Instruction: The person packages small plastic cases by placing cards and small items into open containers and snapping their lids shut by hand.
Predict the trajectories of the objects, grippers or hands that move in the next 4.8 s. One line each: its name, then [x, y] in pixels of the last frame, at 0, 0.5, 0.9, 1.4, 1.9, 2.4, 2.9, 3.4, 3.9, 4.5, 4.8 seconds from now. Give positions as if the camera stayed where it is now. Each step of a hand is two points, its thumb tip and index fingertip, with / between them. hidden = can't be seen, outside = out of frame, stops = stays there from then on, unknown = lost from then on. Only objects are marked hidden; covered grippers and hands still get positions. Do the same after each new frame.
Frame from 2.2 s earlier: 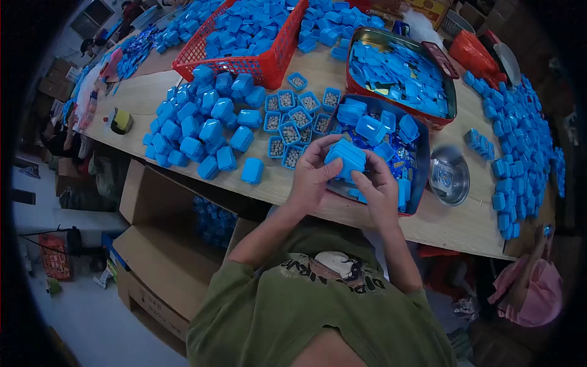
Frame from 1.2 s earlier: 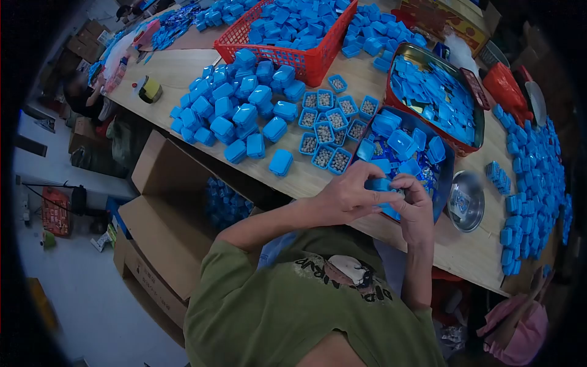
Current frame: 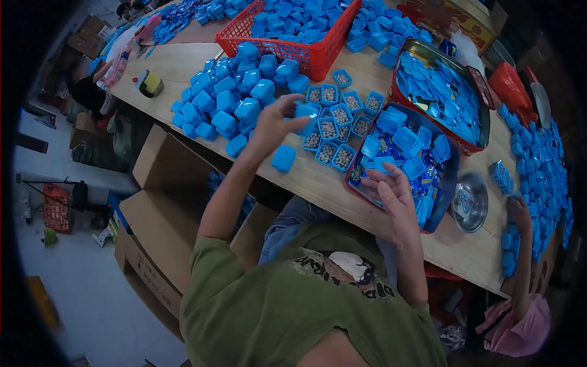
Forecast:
closed blue plastic case: [305, 117] [286, 96] stops
blue container with white beads: [327, 128] [327, 128] [327, 128] [330, 131] [356, 159] [372, 168] [375, 172] stops
blue plastic insert tray: [407, 141] [407, 141] [407, 141] [407, 141] [413, 142] [418, 143] [419, 138] [423, 135] [384, 173] stops
left hand: [309, 121]/[304, 98] [288, 92]/[281, 80] [328, 143]/[323, 112] [338, 146]/[328, 116] [364, 178]/[358, 141] [376, 189]/[375, 152] [377, 192]/[379, 154] [379, 193]/[379, 156] [378, 193]/[378, 154] [376, 197]/[378, 157] [380, 200]/[380, 158]
right hand: [382, 181]/[381, 164] [404, 184]/[409, 176] [401, 179]/[405, 176] [417, 145]/[424, 140] [409, 134]/[407, 128] [421, 135]/[424, 134] [424, 133]/[429, 133] [430, 132]/[435, 136] [385, 161]/[389, 157] [382, 164]/[388, 163] [384, 163]/[389, 162]

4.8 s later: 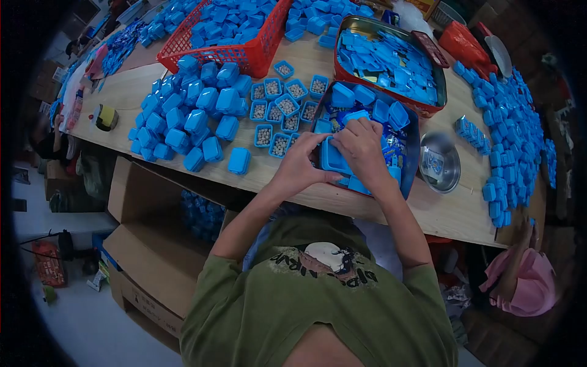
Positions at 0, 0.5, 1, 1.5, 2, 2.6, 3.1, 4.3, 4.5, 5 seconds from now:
blue plastic insert tray: [336, 156] [330, 154] [333, 158] [328, 157] [322, 155] [325, 155] [336, 162] [334, 157] [331, 158] [320, 158]
small dark blue printed packet: hidden hidden hidden hidden hidden [393, 140] [339, 165] [334, 157] hidden hidden
small dark blue printed packet: hidden hidden hidden hidden hidden hidden hidden [363, 147] [333, 154] [323, 155]
left hand: [339, 181]/[331, 138] [332, 175]/[324, 135] [314, 142]/[333, 142] [315, 140]/[331, 137] [322, 146]/[329, 138] [322, 145]/[331, 139] [332, 149]/[346, 142] [321, 145]/[338, 138] [318, 147]/[335, 136] [311, 147]/[328, 135]
right hand: [335, 143]/[339, 140] [329, 177]/[331, 137] [328, 182]/[334, 139] [328, 181]/[330, 141] [360, 151]/[369, 135] [388, 140]/[397, 137] [341, 156]/[350, 149] [372, 141]/[377, 130] [339, 154]/[345, 142] [327, 164]/[330, 152]

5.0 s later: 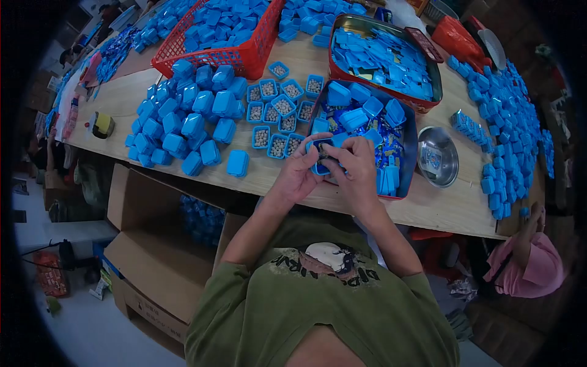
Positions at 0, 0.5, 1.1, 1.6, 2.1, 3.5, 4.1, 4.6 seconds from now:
blue container with white beads: [319, 160] [314, 163] [287, 162] [280, 161] [284, 163] [286, 168] [288, 170] [273, 158]
blue plastic insert tray: [319, 157] [314, 162] [287, 159] [280, 159] [284, 162] hidden hidden hidden
small dark blue printed packet: [322, 154] [319, 158] [287, 158] [280, 158] [284, 161] hidden hidden hidden
blue plastic lid with tabs: hidden hidden hidden [321, 124] [296, 154] [286, 166] [288, 168] [272, 154]
left hand: [310, 147]/[326, 134] [311, 153]/[322, 142] [269, 150]/[289, 141] [261, 151]/[283, 141] [266, 150]/[290, 140] [273, 156]/[294, 140] [294, 172]/[298, 149] [269, 158]/[276, 132]
right hand: [326, 163]/[329, 150] [320, 167]/[320, 156] [344, 151]/[341, 143] [320, 146]/[321, 130] [298, 127]/[295, 122] [282, 142]/[285, 136] [282, 149]/[284, 140] [280, 165]/[284, 147]

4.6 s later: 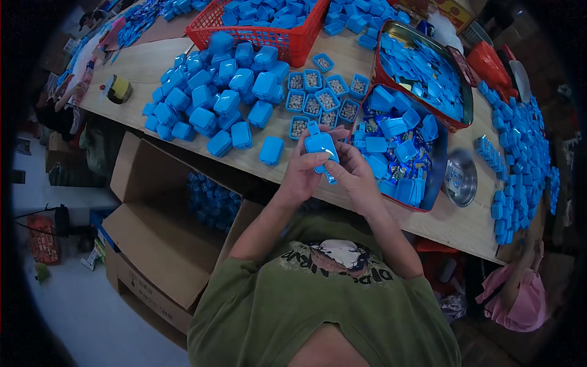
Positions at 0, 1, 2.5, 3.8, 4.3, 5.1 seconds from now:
blue container with white beads: [322, 154] [325, 152] [343, 172] [341, 168] [353, 171] [348, 179]
blue plastic lid with tabs: [321, 150] [325, 148] [343, 167] [341, 163] [353, 166] [349, 175]
left hand: [323, 154]/[328, 127] [324, 142]/[324, 124] [349, 196]/[367, 185] [347, 189]/[353, 141] [358, 182]/[359, 141] [350, 199]/[366, 194]
right hand: [329, 162]/[331, 144] [327, 166]/[335, 140] [349, 185]/[349, 157] [351, 180]/[352, 150] [358, 168]/[369, 160] [359, 191]/[356, 158]

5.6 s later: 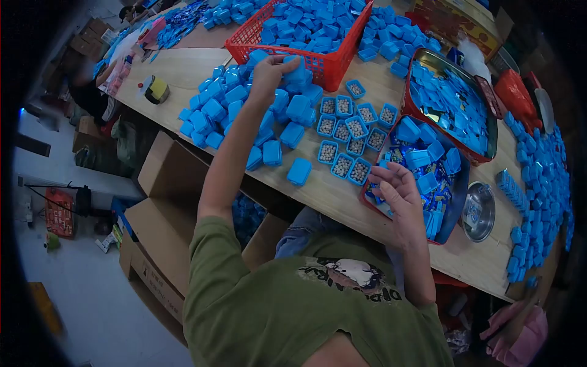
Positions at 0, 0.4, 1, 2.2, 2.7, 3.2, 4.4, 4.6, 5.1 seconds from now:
blue container with white beads: [355, 89] [355, 89] [361, 92] [381, 170] [381, 178] [387, 186] [384, 191] [382, 185] [359, 177]
blue plastic insert tray: hidden hidden hidden [395, 172] [391, 179] [390, 185] [387, 189] [384, 184] [361, 176]
small dark blue printed packet: hidden hidden hidden hidden hidden hidden [390, 190] [384, 181] [361, 174]
left hand: [300, 60]/[289, 57] [295, 55]/[279, 60] [366, 96]/[358, 81] [386, 192]/[387, 158] [386, 199]/[390, 163] [392, 207]/[391, 171] [389, 209]/[390, 174] [390, 206]/[388, 170] [368, 197]/[360, 161]
right hand: [385, 182]/[386, 164] [395, 187]/[398, 171] [434, 164]/[438, 161] [388, 195]/[395, 184] [387, 204]/[395, 195] [422, 189]/[426, 184] [396, 193]/[399, 187] [399, 194]/[402, 187] [385, 193]/[386, 180]

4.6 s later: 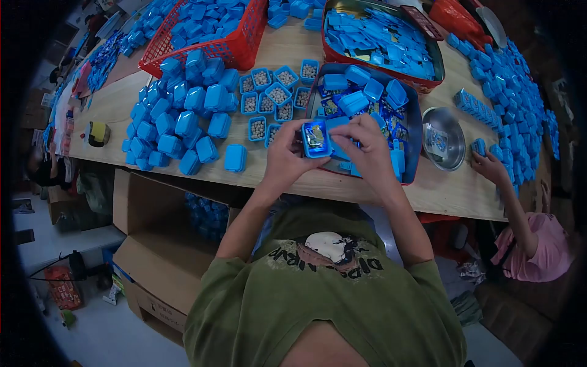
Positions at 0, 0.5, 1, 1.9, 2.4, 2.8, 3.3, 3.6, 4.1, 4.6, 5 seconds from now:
blue container with white beads: [316, 142] [289, 142] [297, 147] [295, 151] [288, 151] [290, 151] [301, 152] [303, 155] [303, 155] [301, 158] [298, 146]
blue plastic insert tray: [316, 140] [289, 140] [297, 145] [295, 150] [288, 149] [290, 149] hidden hidden hidden hidden hidden
small dark blue printed packet: [315, 137] [288, 139] [295, 143] hidden hidden hidden hidden hidden hidden hidden hidden
small dark blue printed packet: hidden hidden [310, 140] [295, 149] [288, 148] [290, 149] hidden hidden hidden hidden hidden
left hand: [330, 161]/[315, 124] [304, 159]/[285, 126] [306, 163]/[290, 128] [307, 168]/[289, 133] [301, 167]/[283, 134] [302, 168]/[284, 133] [313, 169]/[297, 133] [313, 171]/[298, 132] [313, 173]/[300, 135] [313, 174]/[299, 136] [306, 160]/[290, 129]
right hand: [334, 145]/[334, 137] [328, 149]/[324, 135] [311, 128]/[315, 126] [310, 141]/[310, 129] [329, 137]/[322, 119] [329, 138]/[325, 131] [304, 121]/[306, 123] [302, 125]/[308, 128] [300, 130]/[312, 126] [302, 130]/[313, 118] [302, 151]/[306, 130]

